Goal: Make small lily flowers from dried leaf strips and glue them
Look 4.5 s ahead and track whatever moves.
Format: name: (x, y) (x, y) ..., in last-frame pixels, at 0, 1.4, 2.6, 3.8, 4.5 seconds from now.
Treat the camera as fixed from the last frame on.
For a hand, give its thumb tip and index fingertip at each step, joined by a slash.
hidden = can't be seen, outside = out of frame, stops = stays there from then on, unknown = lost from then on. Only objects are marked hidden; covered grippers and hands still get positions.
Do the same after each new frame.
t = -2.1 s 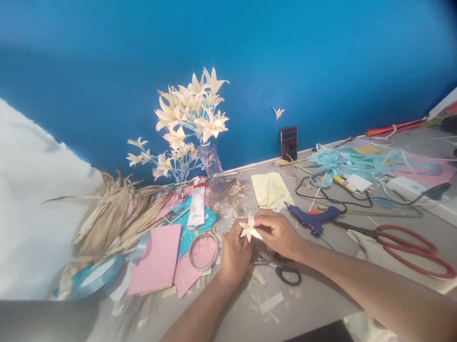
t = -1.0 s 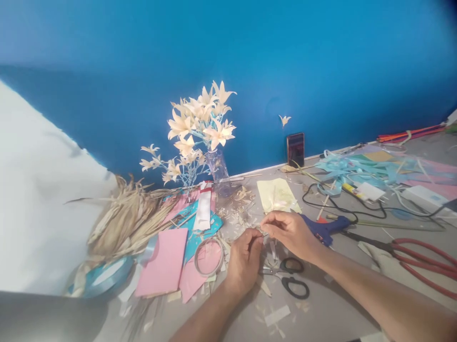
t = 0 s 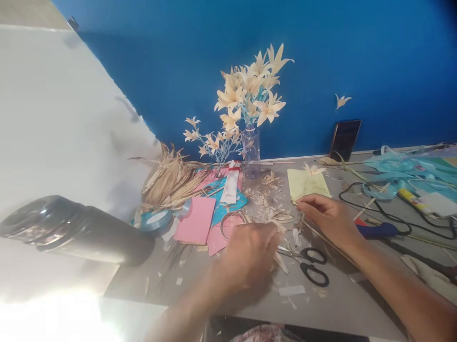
small dried-leaf lily flower: (312, 172) (282, 218) (322, 191) (286, 146) (273, 144)
left hand: (270, 238)/(271, 252) (287, 218)/(293, 221) (295, 222)/(291, 228) (299, 250)/(304, 259) (295, 240)/(295, 249)
right hand: (299, 205)/(298, 209) (290, 222)/(284, 224) (298, 211)/(296, 214) (275, 167)/(277, 168) (273, 162)/(274, 160)

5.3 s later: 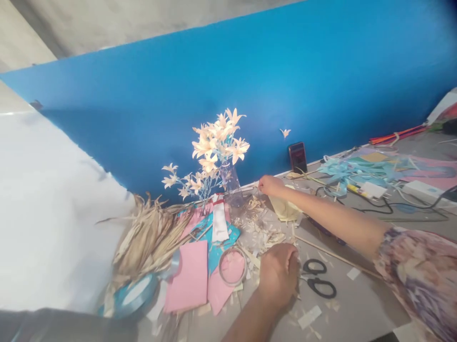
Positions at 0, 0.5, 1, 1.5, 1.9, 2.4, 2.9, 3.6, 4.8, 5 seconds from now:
thin dried leaf strip: hidden hidden hidden (257, 199) (286, 220) (282, 232) (278, 244) (286, 238) (281, 253) (281, 253)
left hand: (292, 254)/(300, 262) (316, 272)/(322, 287) (247, 216)/(253, 218) (251, 202)/(257, 205) (276, 214)/(284, 218) (243, 233)/(245, 242) (258, 248)/(269, 249) (243, 236)/(250, 232) (276, 254)/(280, 268) (274, 254)/(275, 272)
right hand: (257, 188)/(259, 185) (285, 224)/(289, 232) (282, 242)/(281, 247) (287, 233)/(286, 239) (289, 221)/(291, 228) (333, 201)/(334, 212) (296, 243)/(293, 252) (285, 238)/(292, 247) (289, 260)/(293, 262) (288, 253)/(298, 263)

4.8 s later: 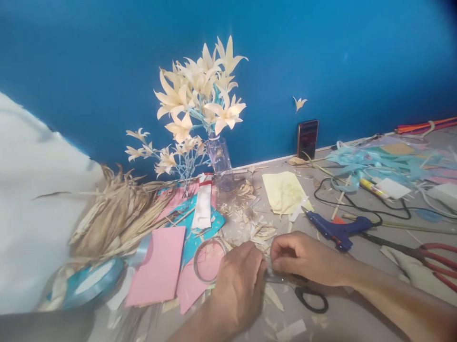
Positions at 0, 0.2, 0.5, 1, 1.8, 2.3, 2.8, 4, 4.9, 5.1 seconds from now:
thin dried leaf strip: (268, 256) (268, 258) (270, 259) (264, 273) (270, 237) (275, 245) (272, 237) (272, 251) stops
left hand: (261, 260)/(263, 276) (259, 259)/(256, 281) (263, 259)/(267, 271) (252, 242)/(250, 252) (264, 247)/(264, 259) (280, 254)/(277, 267) (266, 246)/(265, 248) (263, 257)/(274, 257) (266, 248)/(264, 251) (264, 250)/(269, 254)
right hand: (276, 267)/(280, 270) (275, 259)/(287, 273) (277, 258)/(284, 267) (275, 271)/(288, 277) (273, 235)/(267, 237) (272, 251)/(286, 257) (275, 243)/(273, 235) (273, 255)/(277, 256) (275, 253)/(280, 262) (276, 252)/(277, 259)

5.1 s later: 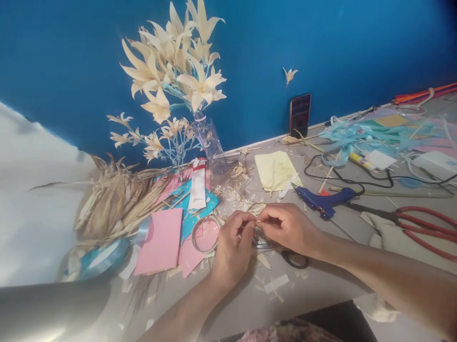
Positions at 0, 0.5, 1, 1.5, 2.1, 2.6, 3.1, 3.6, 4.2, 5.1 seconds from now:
left hand: (252, 222)/(257, 225) (254, 223)/(256, 232) (257, 221)/(254, 231) (256, 223)/(253, 231) (251, 226)/(257, 231) (246, 217)/(246, 228) (252, 226)/(249, 209) (254, 228)/(257, 235) (237, 213)/(243, 216) (252, 229)/(252, 240)
right hand: (263, 223)/(263, 229) (260, 229)/(267, 234) (259, 227)/(263, 231) (259, 228)/(264, 230) (255, 227)/(262, 229) (254, 229)/(260, 228) (258, 227)/(263, 233) (262, 229)/(265, 235) (266, 222)/(270, 226) (263, 229)/(259, 231)

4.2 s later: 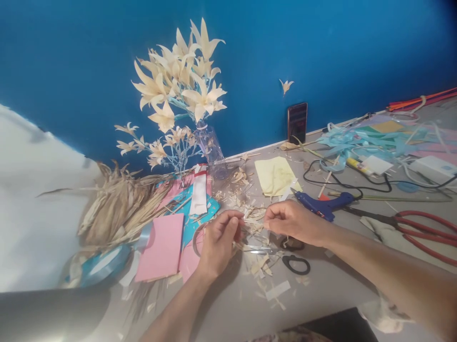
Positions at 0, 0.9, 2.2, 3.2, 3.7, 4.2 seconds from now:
thin dried leaf strip: (253, 222) (258, 233) (256, 227) (258, 231) (255, 228) (255, 229)
left hand: (238, 218)/(243, 220) (253, 234)/(253, 245) (252, 228)/(251, 235) (261, 236)/(258, 240) (255, 232)/(252, 239) (254, 233)/(252, 241)
right hand: (266, 227)/(270, 231) (263, 234)/(260, 236) (260, 229)/(261, 234) (257, 233)/(259, 235) (257, 233)/(258, 233) (260, 231)/(259, 230)

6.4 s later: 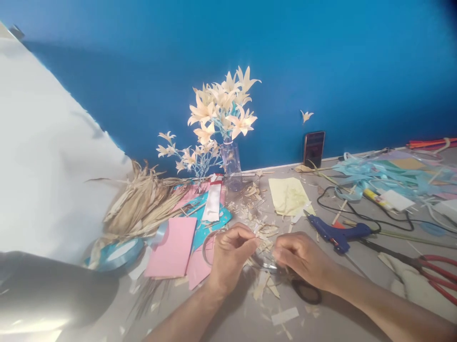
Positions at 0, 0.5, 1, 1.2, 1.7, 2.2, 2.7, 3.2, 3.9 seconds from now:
thin dried leaf strip: (260, 246) (261, 240) (265, 244) (265, 244) (264, 238) (272, 246) stops
left hand: (260, 240)/(258, 246) (265, 242)/(262, 247) (268, 242)/(266, 247) (270, 246)/(267, 249) (269, 243)/(270, 251) (277, 254)/(272, 259) (276, 252)/(271, 251) (273, 249)/(269, 250) (273, 252)/(268, 256)
right hand: (271, 249)/(282, 263) (267, 253)/(267, 256) (267, 257)/(272, 260) (271, 254)/(273, 258) (274, 230)/(277, 241) (271, 248)/(272, 251) (271, 240)/(272, 245) (270, 244)/(271, 245) (273, 249)/(275, 251)

